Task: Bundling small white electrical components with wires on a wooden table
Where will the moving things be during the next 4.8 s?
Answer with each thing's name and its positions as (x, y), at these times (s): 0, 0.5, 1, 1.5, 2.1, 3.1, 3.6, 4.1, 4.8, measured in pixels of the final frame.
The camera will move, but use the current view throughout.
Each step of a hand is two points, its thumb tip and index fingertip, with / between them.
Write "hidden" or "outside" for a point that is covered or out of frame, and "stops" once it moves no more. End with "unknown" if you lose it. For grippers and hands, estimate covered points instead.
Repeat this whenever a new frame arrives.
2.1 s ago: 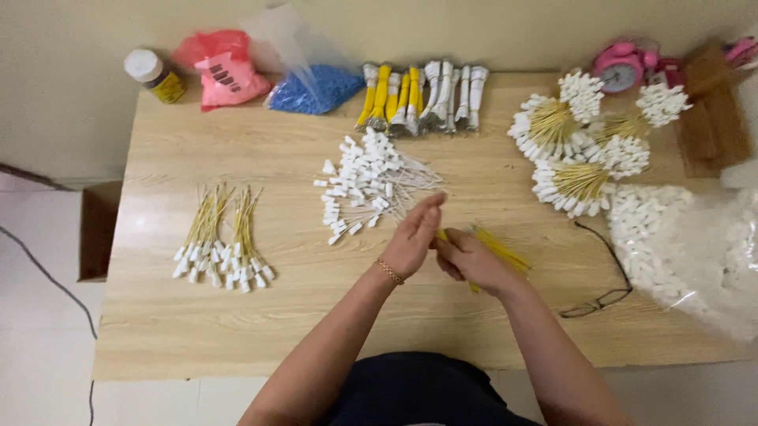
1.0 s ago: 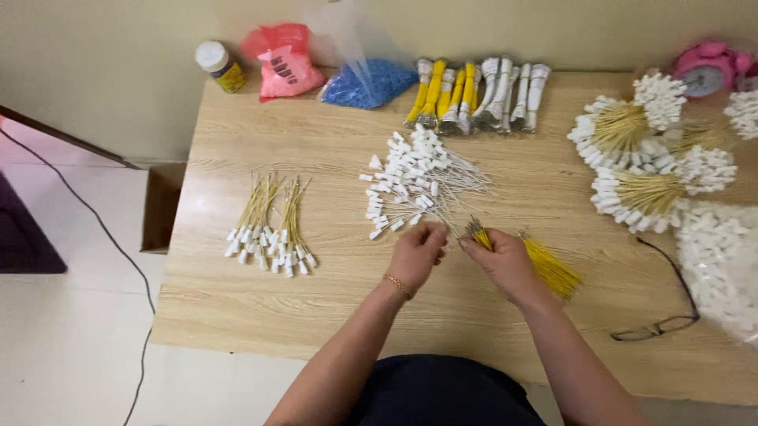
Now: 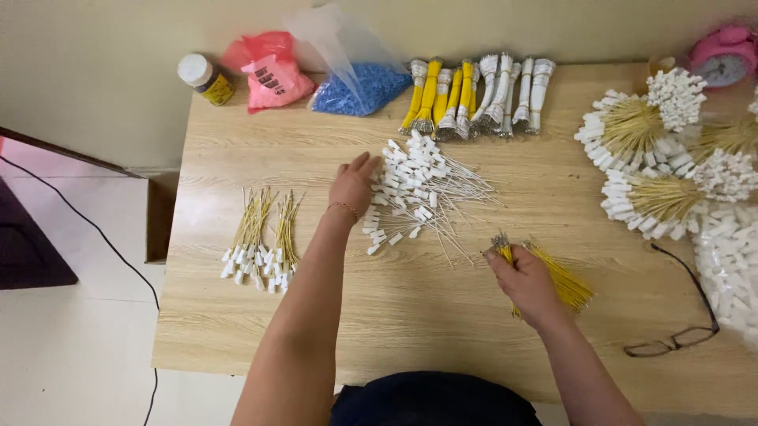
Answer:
bunch of yellow wires with metal tips: (509, 265) (516, 261) (485, 264) (489, 268) (486, 259) (509, 256) (490, 257) (491, 270) (499, 276)
white connector with wire: (374, 178) (373, 194) (425, 250) (430, 252) (442, 253) (395, 276) stops
white connector with wire: hidden hidden hidden hidden hidden hidden (360, 199) (432, 296) (433, 305)
left hand: (365, 183)/(378, 163) (378, 200)/(376, 187) (414, 249)/(425, 236) (417, 250)/(428, 237) (431, 248)/(438, 235) (363, 223)/(360, 223) (363, 198)/(359, 189) (442, 260)/(446, 251) (429, 257)/(435, 244)
right hand: (489, 251)/(498, 268) (479, 243)/(485, 261) (453, 264)/(457, 254) (453, 269)/(463, 265) (460, 258)/(468, 265) (499, 228)/(497, 233) (467, 239)/(476, 243) (457, 263)/(466, 269) (467, 277)/(476, 267)

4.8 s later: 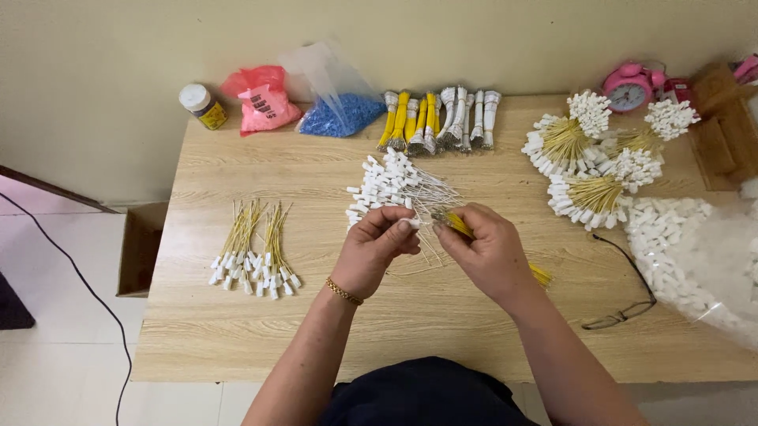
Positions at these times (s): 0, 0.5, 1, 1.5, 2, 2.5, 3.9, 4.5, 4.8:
bunch of yellow wires with metal tips: (463, 228) (463, 230) (452, 233) (433, 249) (482, 238) (467, 239) (453, 232) stops
white connector with wire: (411, 222) (416, 226) (418, 230) (407, 245) (373, 275) (376, 273) hidden hidden hidden
white connector with wire: hidden hidden hidden hidden hidden (364, 211) (408, 224) (409, 232) (406, 232)
left hand: (407, 223)/(411, 214) (405, 229)/(414, 218) (407, 234)/(415, 224) (404, 253)/(408, 246) (378, 281)/(379, 272) (365, 215)/(366, 210) (411, 226)/(416, 233) (398, 219)/(406, 227) (395, 218)/(405, 226)
right hand: (439, 231)/(445, 224) (437, 234)/(442, 231) (437, 240)/(439, 238) (421, 253)/(424, 251) (477, 212)/(469, 214) (453, 222)/(449, 231) (434, 222)/(436, 238) (431, 228)/(430, 231) (429, 238)/(434, 236)

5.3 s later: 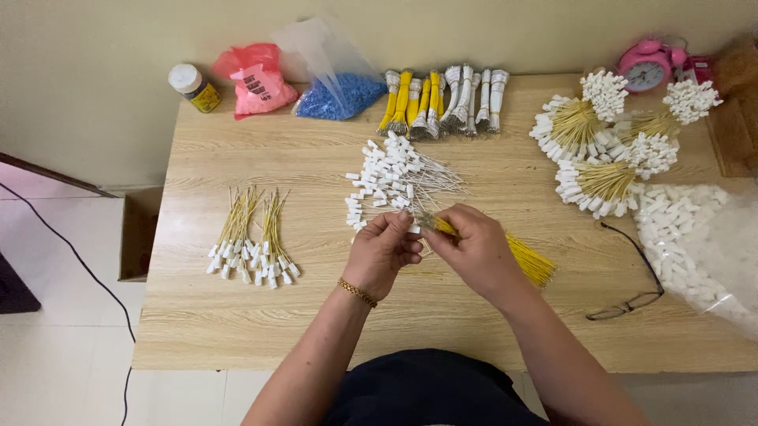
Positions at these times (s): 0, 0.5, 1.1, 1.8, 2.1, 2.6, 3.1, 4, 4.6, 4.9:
bunch of yellow wires with metal tips: (449, 230) (435, 233) (449, 223) (434, 236) (443, 240) (457, 233) (489, 227) (488, 213) (457, 218) (456, 219)
white connector with wire: (413, 228) (408, 236) (405, 271) (405, 271) (405, 271) (403, 272) (398, 272) (385, 273) stops
white connector with wire: hidden hidden hidden hidden hidden hidden hidden (383, 188) (409, 213) (412, 217)
left hand: (406, 212)/(407, 226) (404, 222)/(402, 235) (388, 261)/(374, 253) (409, 234)/(408, 242) (412, 233)/(408, 238) (412, 277)/(413, 271) (394, 272)/(392, 267) (377, 197)/(380, 190) (400, 214)/(406, 205) (402, 216)/(409, 209)
right hand: (427, 234)/(433, 230) (420, 236)/(424, 238) (437, 223)/(440, 231) (414, 243)/(418, 244) (423, 230)/(427, 235) (435, 233)/(440, 233) (477, 206)/(478, 209) (467, 213)/(469, 215) (436, 219)/(438, 213) (435, 224)/(436, 217)

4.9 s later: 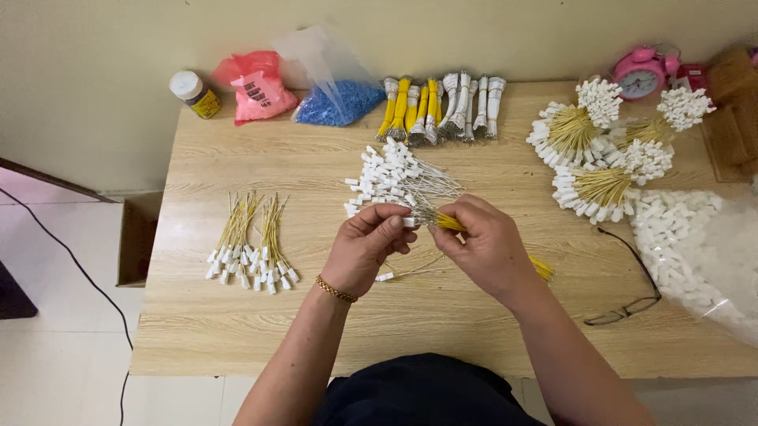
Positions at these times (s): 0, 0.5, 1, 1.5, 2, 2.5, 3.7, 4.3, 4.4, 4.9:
bunch of yellow wires with metal tips: (454, 224) (445, 225) (432, 232) (490, 225) (471, 220) (473, 220) (461, 223) (459, 223) (458, 223) (450, 225)
white connector with wire: (410, 221) (407, 221) (409, 231) (383, 275) (376, 278) (368, 282) hidden hidden hidden hidden
white connector with wire: hidden hidden hidden hidden (413, 199) (414, 202) (406, 217) (413, 222) stops
left hand: (400, 220)/(407, 213) (399, 220)/(406, 216) (407, 237)/(407, 232) (391, 283)/(392, 284) (412, 209)/(418, 201) (414, 206)/(419, 201) (405, 218)/(407, 205) (406, 222)/(406, 207) (405, 219)/(404, 205) (407, 225)/(406, 214)
right hand: (433, 228)/(434, 221) (430, 227)/(433, 224) (421, 243)/(425, 242) (482, 208)/(476, 215) (456, 218)/(461, 226) (458, 207)/(459, 214) (436, 226)/(441, 228) (439, 229)/(442, 223) (438, 226)/(442, 221) (428, 229)/(430, 220)

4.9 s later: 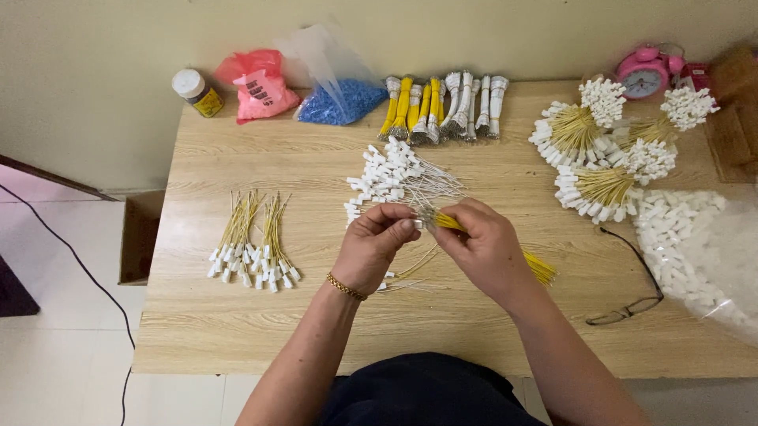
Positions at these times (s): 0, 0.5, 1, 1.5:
bunch of yellow wires with metal tips: (454, 224) (448, 224) (429, 239) (472, 230)
white connector with wire: (418, 224) (419, 226) (403, 248) (410, 281)
left hand: (410, 223)/(409, 213) (410, 227)/(410, 218) (401, 249)/(400, 243) (392, 254)/(392, 250)
right hand: (432, 228)/(433, 218) (436, 227)/(437, 221) (429, 257)/(423, 252) (467, 211)/(460, 217)

